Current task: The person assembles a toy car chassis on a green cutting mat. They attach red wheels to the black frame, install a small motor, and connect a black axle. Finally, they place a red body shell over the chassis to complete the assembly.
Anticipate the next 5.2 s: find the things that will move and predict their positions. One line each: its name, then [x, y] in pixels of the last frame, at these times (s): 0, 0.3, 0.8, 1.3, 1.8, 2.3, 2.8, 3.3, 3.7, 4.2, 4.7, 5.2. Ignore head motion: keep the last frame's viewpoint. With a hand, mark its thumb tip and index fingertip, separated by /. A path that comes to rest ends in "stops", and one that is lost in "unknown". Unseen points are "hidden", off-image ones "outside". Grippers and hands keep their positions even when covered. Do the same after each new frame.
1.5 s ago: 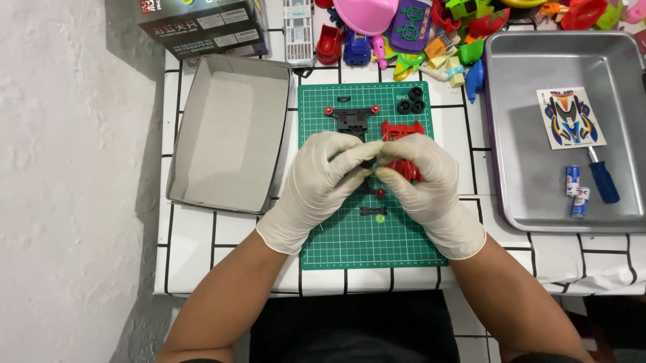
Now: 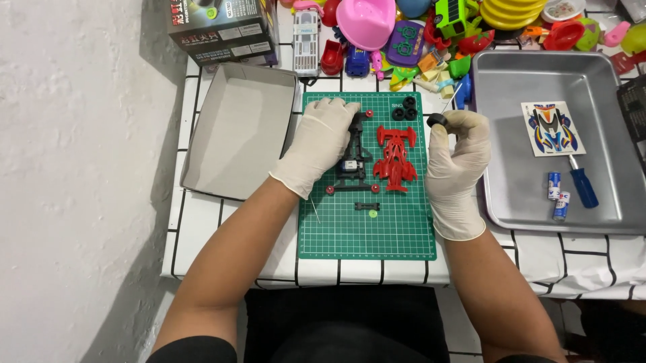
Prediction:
black toy car chassis with red rollers: [351, 151] [339, 158] [328, 176] [321, 197] [316, 208] [317, 204] [325, 199] [327, 199] stops
black toy wheel: [437, 120] [437, 120] [438, 120] [427, 127] [387, 241] [371, 260] [365, 255] [358, 250] [352, 239] stops
thin metal axle: [451, 99] [449, 100] [424, 145] [400, 187] [378, 225] [361, 238] [357, 235] [353, 229] [350, 221] [347, 215] stops
black plastic bar clip: [366, 206] [366, 206] [372, 212] [377, 211] [380, 201] stops
left hand: [342, 134]/[355, 108] [329, 141]/[333, 110] [316, 172]/[306, 126] [308, 205]/[289, 158] [298, 237]/[284, 197] [303, 237]/[279, 197] [343, 227]/[339, 186] [345, 225]/[340, 184] [346, 228]/[341, 186] stops
right hand: [439, 120]/[447, 122] [439, 121]/[448, 123] [441, 119]/[448, 122] [427, 125]/[435, 125] [381, 243]/[385, 234] [368, 260]/[365, 253] [363, 255]/[362, 248] [358, 251]/[357, 245] [352, 239]/[352, 234] [349, 236]/[348, 229] [378, 212]/[376, 202] [379, 217]/[377, 207]

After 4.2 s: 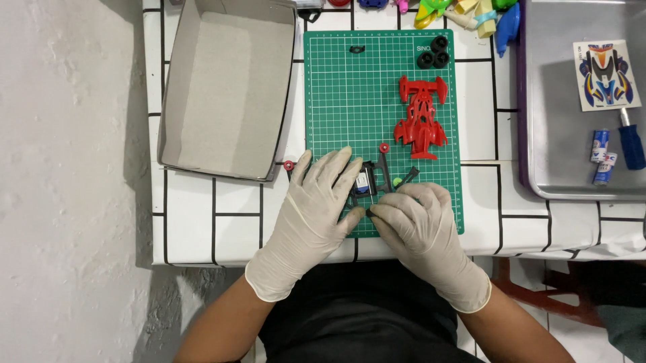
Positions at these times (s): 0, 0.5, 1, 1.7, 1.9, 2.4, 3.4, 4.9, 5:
black toy car chassis with red rollers: [350, 180] [353, 182] [353, 181] [357, 191] [357, 191] [360, 187] [362, 187] [357, 188] [357, 190]
black toy wheel: [369, 213] [375, 212] [375, 212] [375, 212] [375, 212] [375, 212] [378, 213] [389, 204] [391, 204]
thin metal axle: [367, 190] [371, 188] [371, 188] [371, 188] [371, 188] [371, 188] [372, 191] [378, 184] [379, 182]
small green gear: [398, 182] [398, 182] [396, 181] [380, 190] [378, 191] [371, 165] stops
left hand: [368, 209]/[361, 159] [368, 213]/[363, 159] [365, 209]/[363, 158] [384, 198]/[380, 183] [381, 192]/[375, 191] [367, 166]/[364, 168] [368, 164]/[365, 166] [361, 166]/[361, 166] [362, 167]/[368, 165]
right hand: [372, 215]/[372, 208] [404, 184]/[401, 173] [402, 189]/[401, 177] [381, 195]/[384, 191] [377, 194]/[380, 190] [377, 224]/[390, 205] [379, 215]/[383, 206] [391, 204]/[393, 194] [393, 202]/[397, 193]

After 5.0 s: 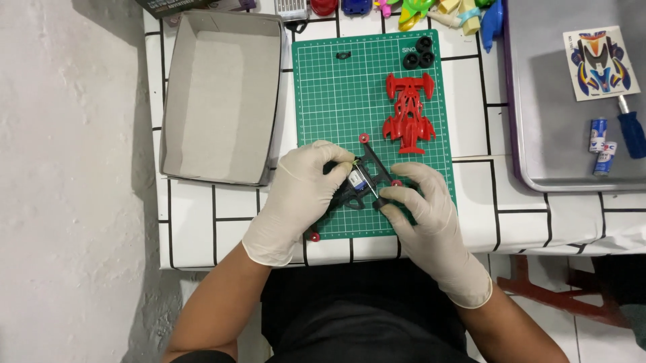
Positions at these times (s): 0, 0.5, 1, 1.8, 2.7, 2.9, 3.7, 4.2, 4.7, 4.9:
black toy car chassis with red rollers: [345, 191] [350, 201] [368, 214] [380, 225] [375, 226] [373, 222] [377, 222] [380, 223] [388, 231] [390, 233]
black toy wheel: [380, 203] [399, 199] [416, 197] [430, 198] [424, 202] [419, 203] [427, 199] [434, 206] [434, 206] [434, 211]
thin metal axle: [366, 182] [374, 184] [390, 192] [395, 199] [394, 200] [396, 206] [397, 201] [409, 206] hidden hidden
small green gear: [355, 161] hidden hidden hidden hidden hidden hidden hidden [375, 219] [376, 217]
left hand: [349, 168]/[354, 166] [357, 176]/[354, 151] [367, 200]/[360, 172] [371, 210]/[360, 184] [372, 212]/[364, 184] [376, 216]/[368, 188] [371, 212]/[364, 184] [370, 215]/[361, 190] [375, 226]/[370, 186] [378, 231]/[378, 199]
right hand: [382, 201]/[384, 192] [402, 199]/[405, 190] [414, 205]/[419, 183] [429, 207]/[430, 181] [430, 207]/[421, 189] [430, 193]/[410, 193] [423, 211]/[429, 182] [425, 219]/[434, 193] [431, 217]/[438, 196] [434, 221]/[441, 195]

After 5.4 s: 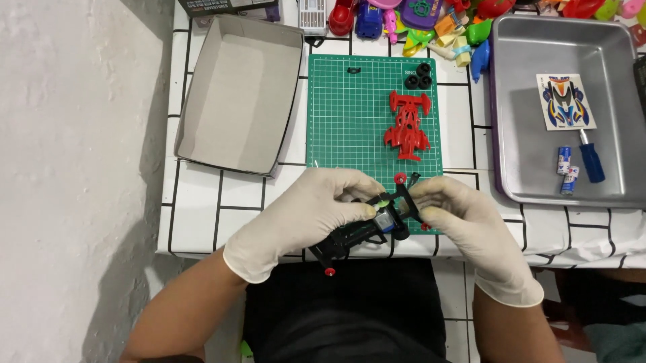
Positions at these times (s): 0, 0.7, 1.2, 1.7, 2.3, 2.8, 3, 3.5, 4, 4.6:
black toy car chassis with red rollers: [361, 229] [343, 134] [348, 103] [351, 95] [348, 98] stops
black toy wheel: [401, 232] [367, 180] [346, 149] [345, 138] [342, 137] [339, 133] [339, 133] [339, 134] [340, 135] hidden
thin metal axle: hidden [382, 159] [371, 134] [371, 126] [366, 127] stops
small green gear: [383, 204] [389, 142] [385, 125] [382, 120] [374, 123] [371, 119] stops
black toy wheel: [425, 83] [425, 83] [425, 83] [425, 83] [439, 71] [395, 98] [390, 103] [385, 107] stops
left hand: [378, 214]/[389, 200] [367, 146]/[384, 97] [309, 78]/[377, 75] [302, 75]/[380, 83] [304, 79]/[373, 86] [299, 80]/[368, 85] [302, 79]/[367, 83] [305, 78]/[362, 83] [310, 77]/[364, 83] [319, 80]/[366, 84]
right hand: [418, 212]/[409, 197] [386, 172]/[389, 168] [372, 175]/[381, 150] [431, 88]/[435, 75] [436, 79]/[442, 71] [389, 117]/[390, 91] [389, 124]/[385, 98] [388, 119]/[382, 99] [388, 120]/[381, 103] [383, 121]/[381, 106]

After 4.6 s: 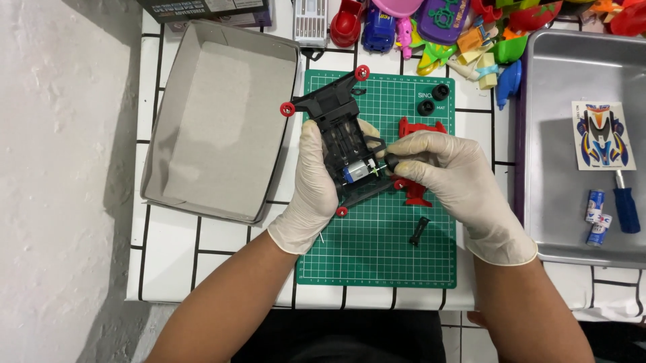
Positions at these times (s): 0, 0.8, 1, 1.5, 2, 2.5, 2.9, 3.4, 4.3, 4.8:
left hand: [312, 121]/[371, 125] [318, 119]/[370, 126] [317, 120]/[371, 127] [324, 118]/[374, 126] [344, 116]/[383, 124] [366, 116]/[393, 116] [366, 122]/[390, 119] [366, 124]/[394, 130] [368, 123]/[392, 130] [370, 120]/[395, 133]
right hand: [389, 169]/[387, 149] [384, 173]/[382, 154] [384, 173]/[382, 154] [382, 175]/[380, 156] [380, 175]/[380, 157] [393, 177]/[393, 152] [401, 158]/[393, 150] [401, 170]/[399, 156] [396, 177]/[399, 141] [395, 178]/[396, 148]

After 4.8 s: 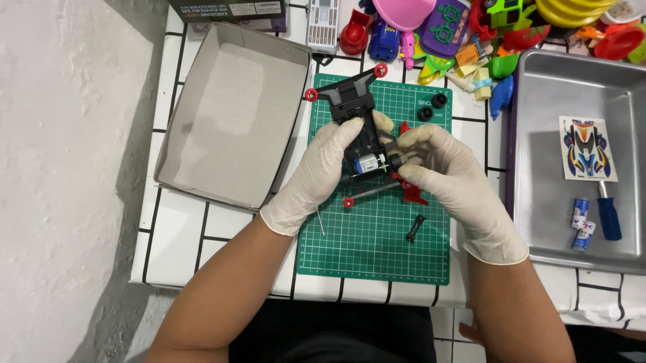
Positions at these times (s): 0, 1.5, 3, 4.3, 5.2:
black toy car chassis with red rollers: [360, 134] [354, 139] [355, 142] [361, 137] [345, 129]
thin metal axle: [370, 171] [364, 175] [363, 177] [370, 172] [361, 161]
small green gear: [385, 166] [378, 170] [376, 173] [384, 168] [376, 155]
black toy wheel: [396, 161] [389, 166] [387, 170] [394, 163] [387, 149]
left hand: [376, 113]/[397, 127] [362, 116]/[384, 131] [361, 119]/[383, 133] [360, 117]/[387, 118] [337, 105]/[364, 100]
right hand: [395, 173]/[397, 146] [384, 177]/[381, 159] [383, 164]/[386, 176] [382, 167]/[386, 161] [408, 141]/[395, 143]

